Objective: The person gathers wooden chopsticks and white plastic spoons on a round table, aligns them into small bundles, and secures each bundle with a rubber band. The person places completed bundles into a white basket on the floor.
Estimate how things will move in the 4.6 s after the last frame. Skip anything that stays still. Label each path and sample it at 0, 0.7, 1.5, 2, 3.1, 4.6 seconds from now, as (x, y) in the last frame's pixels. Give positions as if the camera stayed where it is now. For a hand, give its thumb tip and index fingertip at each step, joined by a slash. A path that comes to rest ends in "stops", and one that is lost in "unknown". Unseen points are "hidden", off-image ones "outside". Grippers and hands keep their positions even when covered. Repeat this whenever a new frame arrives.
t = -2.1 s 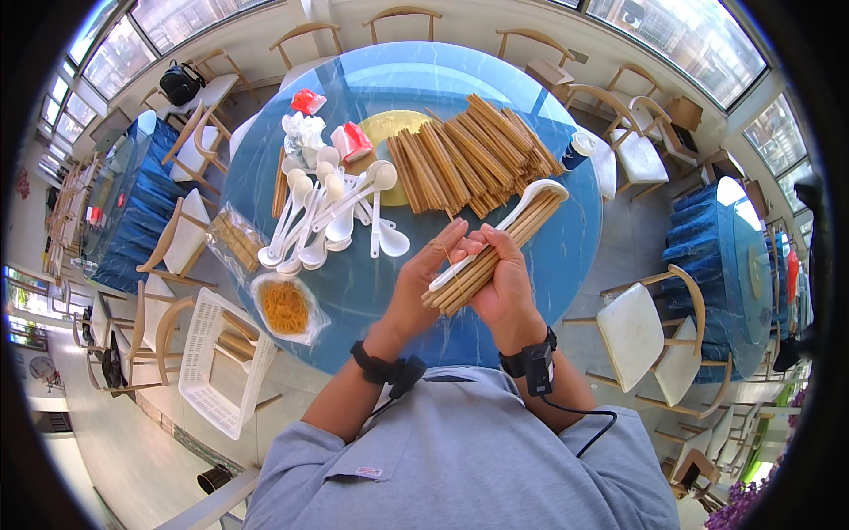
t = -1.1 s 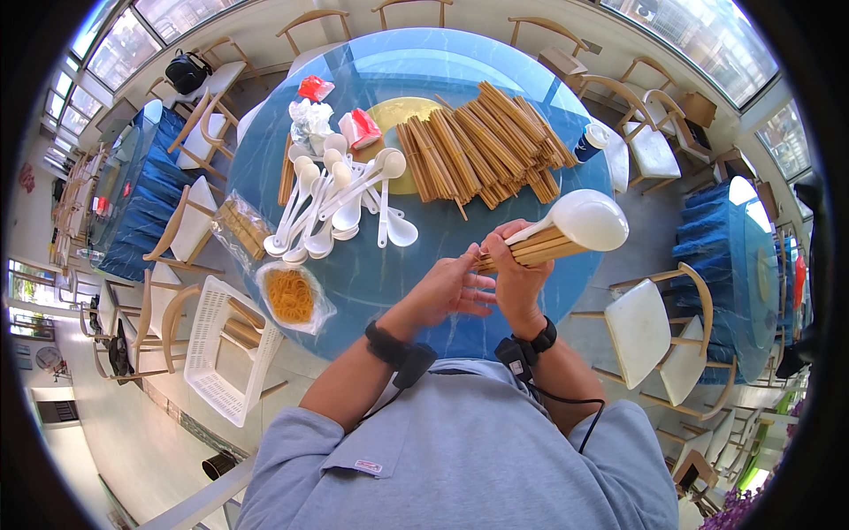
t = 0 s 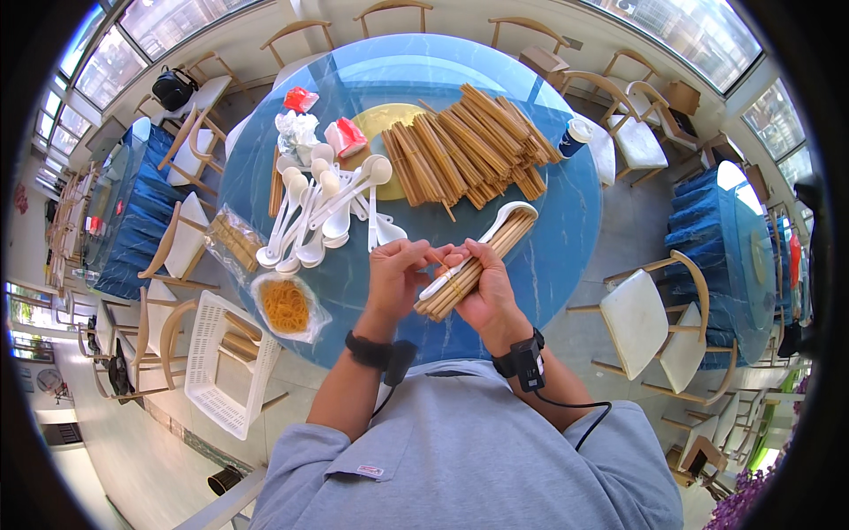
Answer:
wooden chopstick bundle with white spoon: (478, 262) (467, 262) (365, 259) (348, 238) (276, 321) (233, 385)
yellow rubber band: (440, 276) (451, 278) (365, 246) (311, 227) hidden hidden
left hand: (424, 243)/(432, 253) (477, 299)/(450, 259) (282, 230)/(273, 222) (318, 230)/(322, 214) (285, 323)/(276, 315) (246, 385)/(245, 389)
right hand: (468, 239)/(466, 248) (484, 228)/(458, 236) (448, 296)/(460, 228) (409, 296)/(403, 259) (426, 313)/(424, 315) (383, 345)/(383, 347)

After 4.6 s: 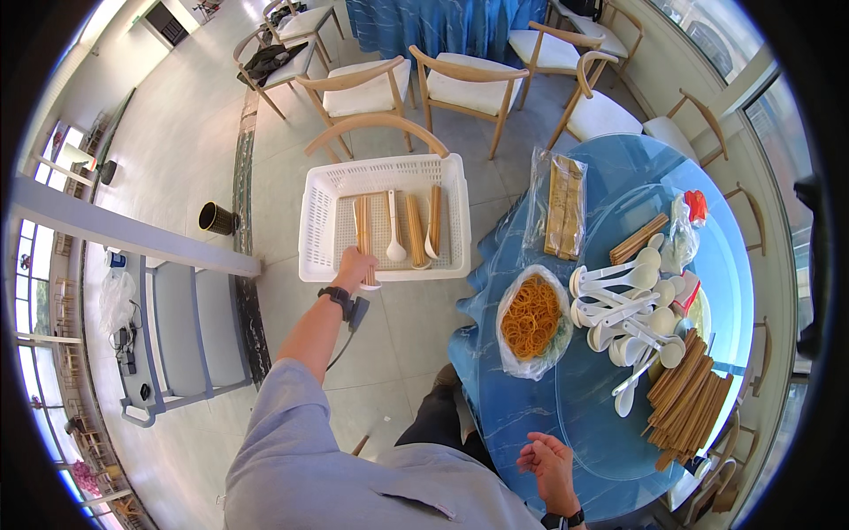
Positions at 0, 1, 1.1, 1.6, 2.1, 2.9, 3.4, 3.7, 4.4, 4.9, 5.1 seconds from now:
wooden chopstick bundle with white spoon: (363, 238) (377, 215) stops
bundle of wooden chopsticks: (671, 364) (671, 364) (671, 364) (671, 364) (675, 351) (657, 510) (656, 524) outside outside (639, 516) (627, 502)
yellow rubber band: hidden hidden hidden hidden hidden hidden (657, 512) outside (631, 513) (641, 497) (641, 463)
left hand: (377, 261)/(370, 260) (400, 239)/(397, 224) (408, 235)/(407, 220) (619, 382)/(628, 371) (657, 379)/(658, 358) (630, 507)/(632, 494) (599, 483)/(621, 474) outside/(603, 517) (622, 525)/(632, 529) (633, 493)/(641, 496) (634, 462)/(641, 462)
right hand: (537, 444)/(528, 438) (523, 448)/(516, 441) (521, 449)/(514, 441) (556, 486)/(549, 474) (570, 525)/(565, 517) (663, 492)/(663, 473) (654, 505)/(657, 500) outside (596, 520)/(613, 507) (609, 512)/(621, 501) (602, 501)/(611, 491)

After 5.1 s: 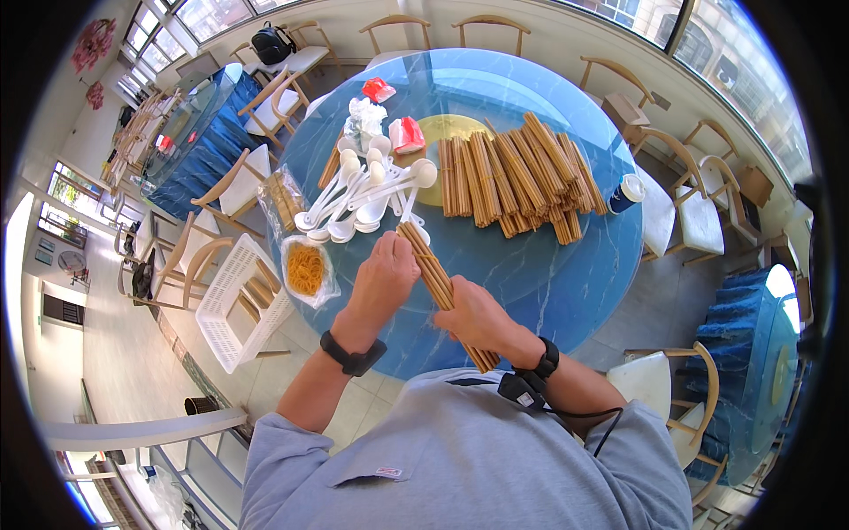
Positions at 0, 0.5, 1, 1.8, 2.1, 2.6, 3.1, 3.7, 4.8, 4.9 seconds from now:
bundle of wooden chopsticks: (443, 291) (445, 306) (494, 261) (487, 251) (493, 252) (501, 260) (485, 262) (515, 260) (526, 262) (528, 262)
yellow rubber band: (417, 256) (405, 250) (432, 277) (436, 295) (442, 302) (434, 303) (442, 308) (455, 301) (436, 290) (467, 302)
left hand: (412, 262)/(403, 255) (402, 255)/(394, 249) (418, 277)/(421, 282) (425, 297)/(420, 293) (433, 306)/(427, 302) (420, 305)/(424, 305) (433, 313)/(425, 315) (382, 274)/(379, 259) (406, 282)/(406, 283) (377, 272)/(383, 276)
right hand: (437, 316)/(451, 301) (445, 328)/(457, 319) (469, 291)/(477, 275) (439, 307)/(457, 278) (448, 304)/(461, 272) (455, 303)/(468, 285) (447, 305)/(458, 283) (473, 295)/(479, 287) (478, 295)/(488, 285) (480, 295)/(489, 283)

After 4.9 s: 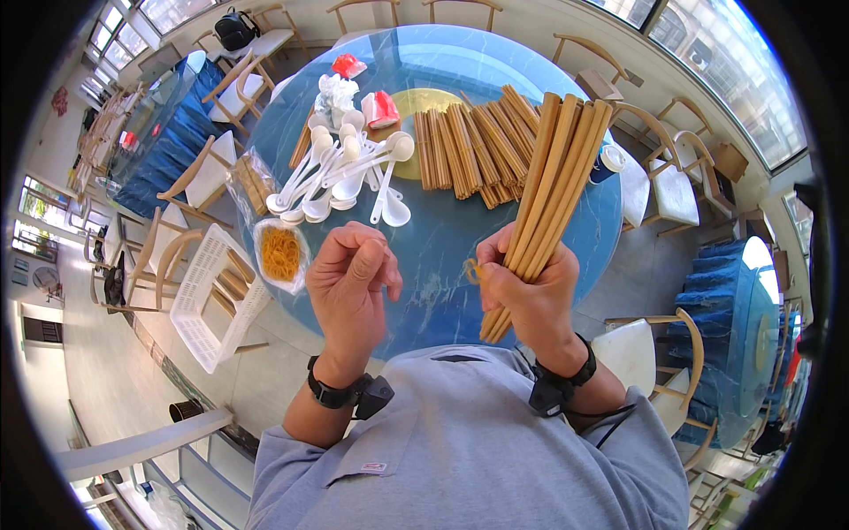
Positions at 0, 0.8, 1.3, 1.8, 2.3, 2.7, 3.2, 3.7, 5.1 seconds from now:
bundle of wooden chopsticks: (543, 221) (543, 227) (489, 265) (529, 304) (470, 338) (457, 306) (531, 275) (541, 295) (460, 296)
white plastic spoon: (393, 207) (393, 207) (393, 207) (393, 207) (393, 207) (393, 207) (393, 207) (393, 207) (422, 280)
yellow rubber band: (471, 270) (463, 269) (390, 264) (429, 232) (537, 305) (500, 290) (417, 215) hidden hidden
left hand: (372, 243)/(378, 248) (439, 267)/(438, 255) (395, 257)/(399, 248) (442, 269)/(445, 236) (526, 361)/(499, 338) (502, 312)/(490, 315) (449, 260)/(429, 243) (400, 225)/(405, 233) (394, 260)/(393, 295)
right hand: (484, 262)/(493, 249) (486, 268)/(493, 254) (463, 298)/(474, 291) (469, 318)/(477, 303) (450, 350)/(442, 315) (485, 281)/(463, 278) (523, 251)/(520, 245) (531, 277)/(532, 269) (458, 305)/(464, 289)

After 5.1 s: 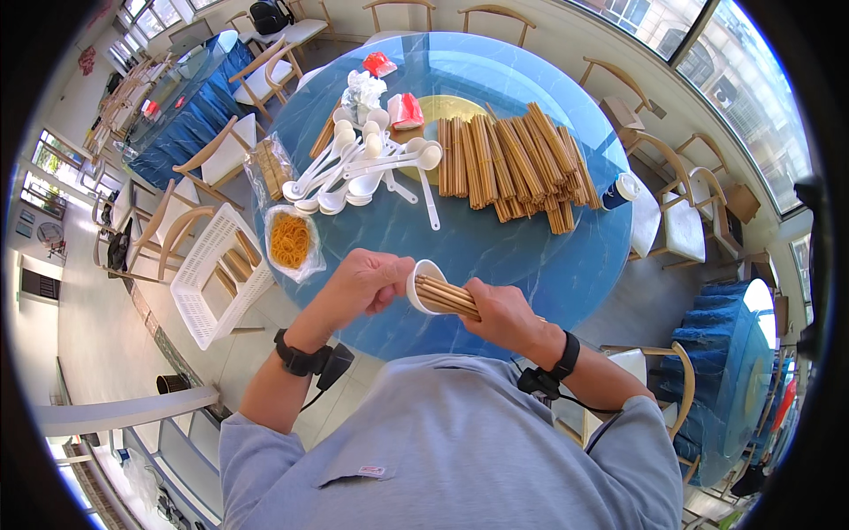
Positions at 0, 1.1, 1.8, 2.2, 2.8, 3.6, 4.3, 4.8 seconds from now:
bundle of wooden chopsticks: (464, 303) (504, 274) (497, 287) (472, 287) (480, 294) (515, 231) (516, 243) (508, 276)
white plastic spoon: (427, 284) (517, 211) (507, 220) (462, 235) (477, 250) (528, 185) (529, 198) (517, 218)
yellow rubber band: hidden hidden (439, 271) (424, 265) (418, 267) (474, 265) (478, 270) (444, 232)
left hand: (406, 260)/(400, 293) (416, 275)/(411, 235) (421, 272)/(409, 244) (407, 232)/(404, 256) (426, 270)/(425, 248) (489, 303)/(476, 235) (500, 292)/(482, 227) (399, 181)/(406, 164)
right hand: (461, 312)/(469, 297) (469, 255)/(470, 239) (458, 270)/(460, 259) (440, 277)/(444, 273) (454, 279)/(458, 275) (512, 186)/(513, 195) (518, 196)/(516, 205) (509, 224)/(510, 231)

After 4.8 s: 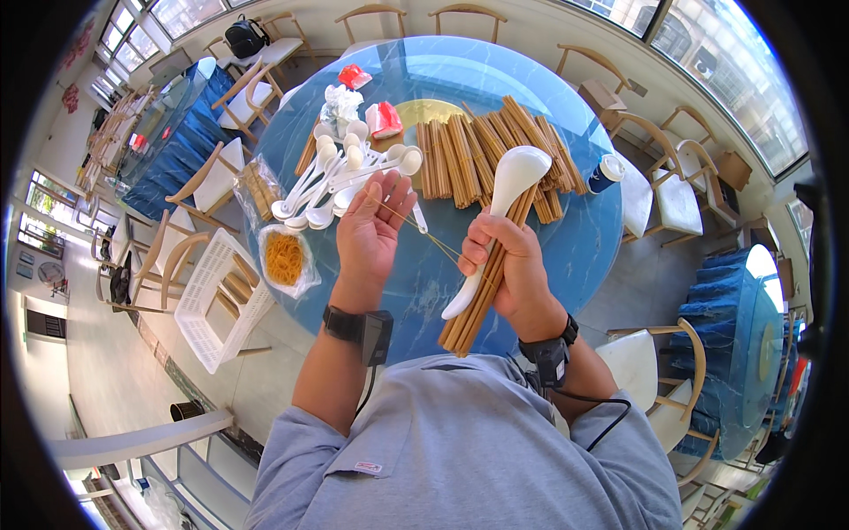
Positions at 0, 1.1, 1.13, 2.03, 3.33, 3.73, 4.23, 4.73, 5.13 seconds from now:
bundle of wooden chopsticks: (490, 270) (513, 258) (514, 257) (530, 241) (485, 257) (477, 310) (474, 307) (451, 303) (366, 315)
white plastic spoon: (499, 212) (541, 214) (542, 213) (551, 209) (487, 218) (480, 230) (479, 229) (460, 254) (372, 272)
yellow rubber band: (427, 235) (489, 273) (490, 272) hidden hidden hidden hidden hidden hidden
left hand: (377, 190)/(383, 172) (485, 311)/(505, 250) (485, 309)/(503, 246) (483, 279)/(490, 240) (495, 304)/(470, 259) (494, 334)/(486, 301) (481, 295)/(480, 292) (446, 347)/(438, 316) (361, 353)/(359, 334)
right hand: (484, 219)/(488, 225) (521, 213)/(517, 223) (523, 213)/(519, 222) (516, 212)/(517, 216) (467, 241)/(471, 239) (484, 232)/(478, 212) (475, 225)/(469, 222) (464, 242)/(462, 247) (378, 263)/(383, 256)

